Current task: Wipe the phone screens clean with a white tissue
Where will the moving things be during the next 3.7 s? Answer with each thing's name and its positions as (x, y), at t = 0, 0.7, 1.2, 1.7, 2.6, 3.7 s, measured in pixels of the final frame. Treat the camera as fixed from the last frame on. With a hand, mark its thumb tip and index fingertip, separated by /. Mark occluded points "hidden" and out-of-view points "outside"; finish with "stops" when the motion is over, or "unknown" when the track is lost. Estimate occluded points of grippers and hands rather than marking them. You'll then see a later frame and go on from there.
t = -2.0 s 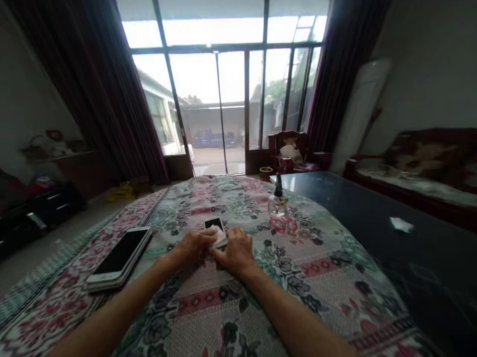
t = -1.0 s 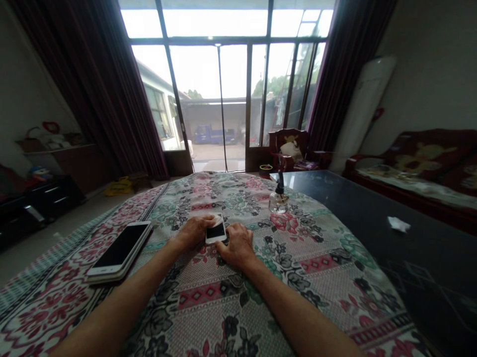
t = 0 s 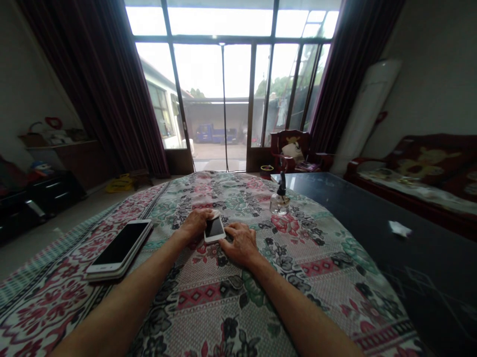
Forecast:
white tissue: (215, 213) (217, 229) (214, 217) (217, 224) (214, 215) (214, 237)
left hand: (207, 221)/(219, 219) (208, 241)/(221, 241) (209, 223)/(217, 225) (211, 237)/(221, 232) (208, 224)/(216, 222) (209, 250)/(220, 245)

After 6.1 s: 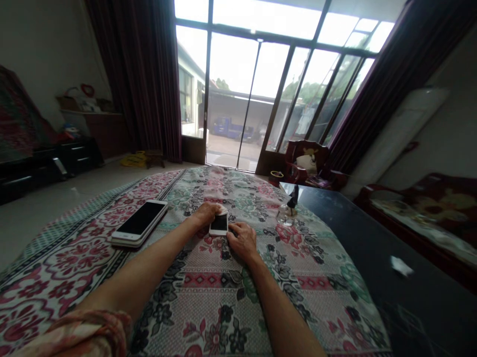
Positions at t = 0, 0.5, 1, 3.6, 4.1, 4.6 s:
white tissue: (222, 209) (226, 216) (224, 227) (213, 216) (215, 217) (217, 222)
left hand: (216, 217)/(223, 218) (221, 225)/(227, 224) (219, 235)/(227, 236) (205, 221)/(217, 222) (206, 223)/(214, 226) (208, 226)/(215, 232)
right hand: (229, 232)/(225, 227) (228, 233)/(227, 228) (227, 234)/(229, 228) (210, 232)/(225, 215) (210, 233)/(226, 216) (224, 240)/(227, 226)

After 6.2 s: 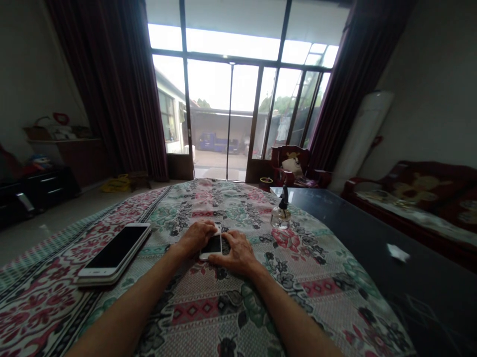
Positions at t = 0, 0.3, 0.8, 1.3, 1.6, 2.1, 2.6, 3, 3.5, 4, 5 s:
white tissue: (216, 231) (216, 236) (214, 245) (215, 224) (218, 234) (214, 249) (216, 242) (217, 237) (218, 248) (203, 255) (206, 229)
left hand: (215, 231)/(216, 238) (215, 237)/(217, 243) (211, 247)/(215, 254) (214, 226)/(216, 232) (214, 238)/(217, 243) (210, 253)/(212, 262) unknown

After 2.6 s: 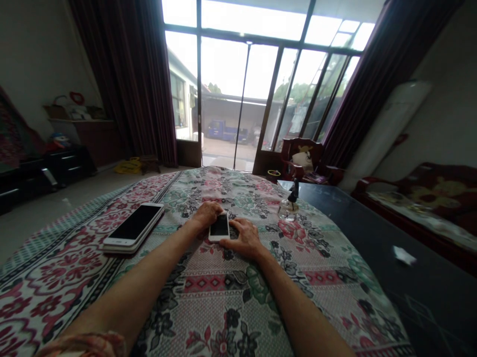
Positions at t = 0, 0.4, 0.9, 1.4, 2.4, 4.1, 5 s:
white tissue: (224, 227) (225, 223) (226, 233) (212, 237) (215, 214) hidden hidden

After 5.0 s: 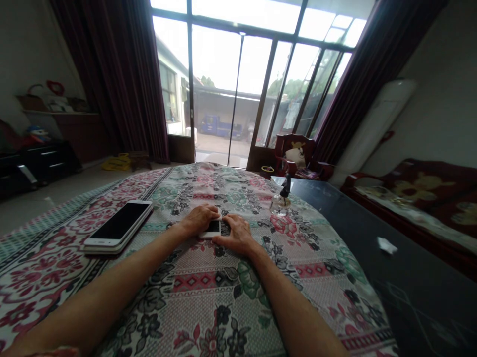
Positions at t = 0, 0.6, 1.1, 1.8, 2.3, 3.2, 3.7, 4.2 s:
small white smartphone: (212, 226) (212, 226) (211, 225) (211, 226) (212, 225) (210, 220) (209, 211) (209, 211)
white tissue: hidden (217, 220) (215, 212) (216, 219) (219, 211) (213, 237) (207, 220) (208, 227)
right hand: (213, 240)/(218, 221) (217, 240)/(217, 222) (217, 238)/(217, 223) (216, 239)/(217, 223) (216, 237)/(219, 221) (217, 239)/(220, 222) (214, 225)/(213, 229) (215, 215)/(211, 218)

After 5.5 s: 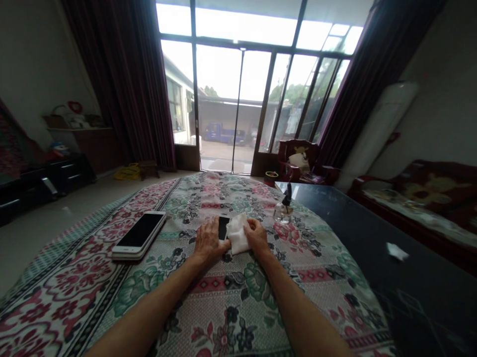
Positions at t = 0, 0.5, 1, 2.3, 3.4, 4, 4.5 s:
small white smartphone: (223, 229) (217, 233) (217, 232) (216, 232) (209, 235) (216, 232) (211, 235)
white tissue: (238, 234) (239, 238) (232, 230) (229, 227) (214, 232) (227, 227) (216, 234)
left hand: (227, 241)/(220, 217) (210, 247)/(209, 229) (209, 246)/(209, 230) (210, 247)/(209, 235) stops
right hand: (245, 226)/(244, 222) (244, 228)/(242, 224) (232, 238)/(230, 225) (233, 228)/(226, 227) (218, 234)/(213, 233) (231, 230)/(225, 229) (221, 236)/(215, 236)

